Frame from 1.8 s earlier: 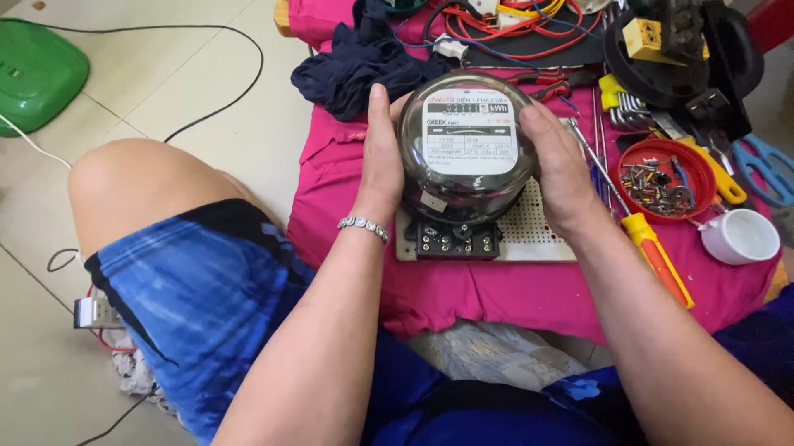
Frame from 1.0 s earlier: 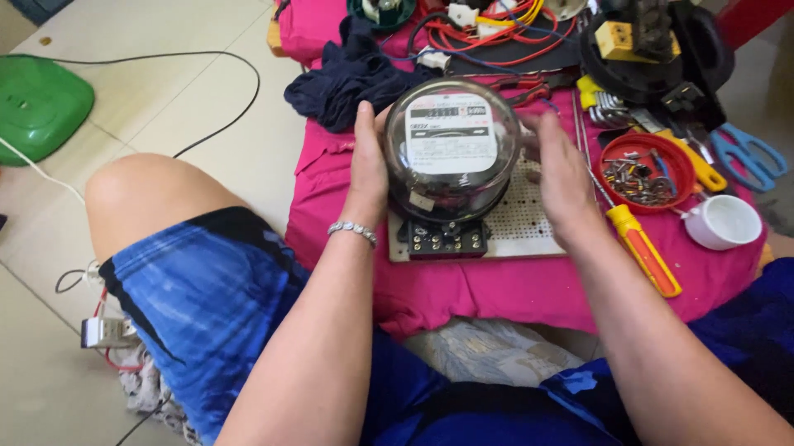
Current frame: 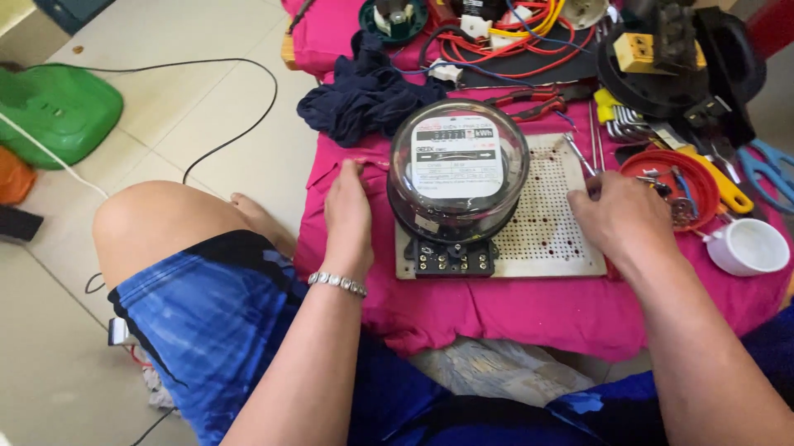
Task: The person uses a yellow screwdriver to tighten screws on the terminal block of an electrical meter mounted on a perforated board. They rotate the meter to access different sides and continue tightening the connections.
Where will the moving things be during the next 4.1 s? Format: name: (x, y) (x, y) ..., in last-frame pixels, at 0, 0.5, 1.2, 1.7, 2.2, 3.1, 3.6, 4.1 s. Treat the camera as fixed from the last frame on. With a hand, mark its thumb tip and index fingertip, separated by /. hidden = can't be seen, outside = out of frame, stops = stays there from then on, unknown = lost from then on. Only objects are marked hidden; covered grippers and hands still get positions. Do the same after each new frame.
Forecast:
electric meter on perforated board: (465, 188) (466, 195) (452, 201) (453, 209) (473, 196) (500, 204) stops
yellow and red screwdriver: (586, 164) (586, 164) (586, 164) (586, 164) (586, 164) (586, 164) (586, 164) (638, 245)
left hand: (348, 163)/(365, 169) (374, 180)/(392, 205) (372, 175)/(380, 198) (369, 144)/(379, 172) (394, 111)/(421, 138) (454, 99)/(466, 124) (430, 85)/(451, 97) (399, 168)/(407, 158)
right hand: (576, 196)/(594, 194) (557, 197)/(597, 199) (554, 221)/(583, 215) (535, 270)/(569, 268) (546, 307)/(540, 311) (557, 335)/(535, 342) (564, 295)/(570, 300) (631, 243)/(648, 248)

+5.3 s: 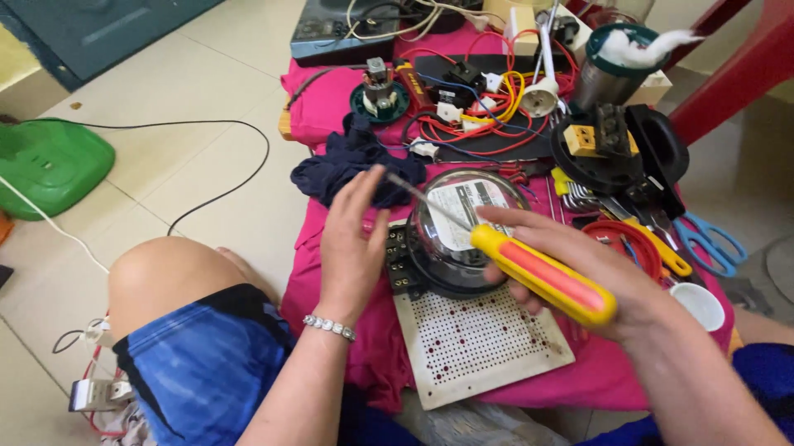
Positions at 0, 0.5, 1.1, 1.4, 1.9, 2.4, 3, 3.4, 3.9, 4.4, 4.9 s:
yellow and red screwdriver: (509, 251) (447, 124) (410, 123) (414, 124) (417, 127) (415, 130) (416, 135) (422, 138) (426, 137) (427, 151) (419, 142)
left hand: (384, 219)/(379, 169) (389, 218)/(391, 208) (406, 219)/(406, 206) (409, 220)/(408, 208) (409, 220)/(408, 208) (409, 221)/(408, 210) (408, 233)/(408, 219) (405, 235)/(408, 220) (407, 251)/(403, 237) stops
right hand: (520, 232)/(481, 213) (438, 182)/(439, 144) (399, 191)/(402, 184) (405, 192)/(408, 184) (407, 192)/(412, 185) (404, 194)/(407, 186) (407, 198)/(403, 189) (397, 202)/(411, 197) (416, 209)/(407, 201) (402, 214)/(402, 202) (401, 215)/(400, 209)

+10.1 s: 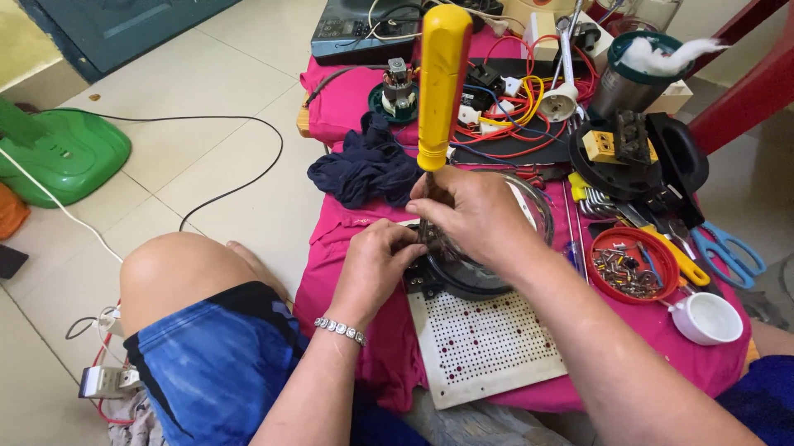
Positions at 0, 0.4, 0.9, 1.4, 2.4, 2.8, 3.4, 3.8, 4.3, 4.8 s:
electric meter on perforated board: (471, 273) (471, 273) (471, 273) (471, 273) (471, 273) (471, 273) (471, 273) (474, 261) (481, 261) (489, 261)
yellow and red screwdriver: (433, 146) (428, 149) (422, 151) (451, 167) (412, 153) (394, 169) (427, 145) (513, 98) (590, 147) (580, 167)
left hand: (423, 254)/(420, 243) (421, 254)/(420, 243) (423, 251)/(417, 242) (424, 250)/(419, 243) (424, 249)/(417, 246) (423, 251)/(417, 248) (423, 253)/(417, 245) (416, 266)/(391, 231) (407, 250)/(392, 243) (406, 245)/(394, 237)
right hand: (415, 210)/(419, 206) (418, 210)/(425, 209) (415, 208)/(421, 211) (426, 219)/(409, 200) (420, 216)/(415, 203) (414, 214)/(400, 212) (414, 204)/(423, 204) (459, 171)/(453, 160) (570, 193)/(553, 201) (563, 203)/(550, 212)

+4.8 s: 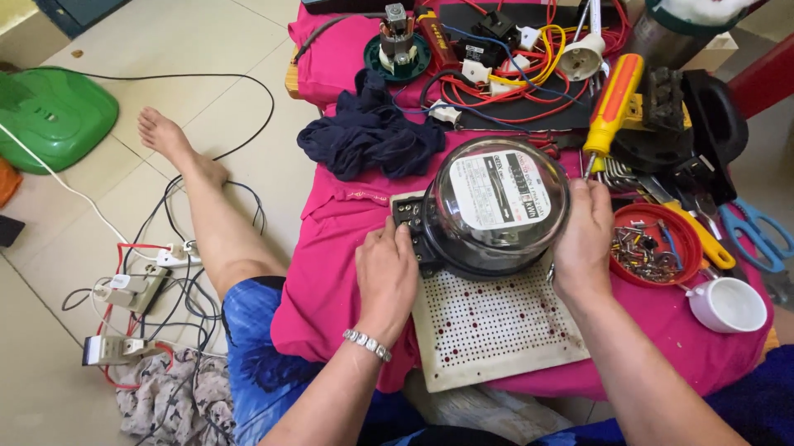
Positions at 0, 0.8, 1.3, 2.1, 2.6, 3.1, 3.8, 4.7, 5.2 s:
electric meter on perforated board: (494, 242) (511, 252) (478, 241) (477, 234) (476, 235) (449, 225) stops
yellow and red screwdriver: (600, 136) (665, 152) (622, 168) (699, 113) (692, 111) (681, 115) (642, 116) (649, 122) (648, 128)
left hand: (404, 226)/(392, 216) (408, 224)/(413, 233) (402, 188)/(405, 190) (414, 192)/(416, 184) (407, 187)/(409, 174) (558, 261)/(542, 182) (583, 198)/(576, 145) (633, 170)/(624, 154) (631, 171)/(628, 156)
right hand: (579, 178)/(563, 188) (629, 203)/(604, 205) (579, 211)/(562, 220) (625, 170)/(616, 156) (614, 169)/(610, 150) (606, 170)/(602, 153) (572, 179)/(590, 184) (583, 206)/(581, 206) (578, 209)/(581, 207)

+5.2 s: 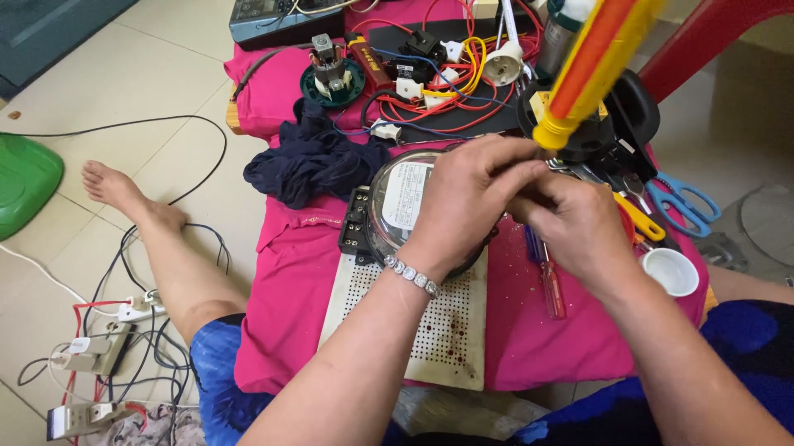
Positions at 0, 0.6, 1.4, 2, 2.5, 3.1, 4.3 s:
yellow and red screwdriver: (557, 126) (569, 132) (564, 130) (561, 125) (573, 137) (562, 128) (536, 122)
left hand: (543, 168)/(541, 155) (542, 175)/(548, 161) (548, 175)/(547, 165) (540, 175)/(544, 160) (545, 184)/(544, 172) (534, 180)/(536, 167) (536, 174)/(533, 156)
right hand: (513, 207)/(517, 205) (512, 206)/(517, 206) (513, 210)/(519, 213) (514, 204)/(517, 205) (518, 207)/(521, 210) (508, 208)/(516, 208) (499, 202)/(500, 201)

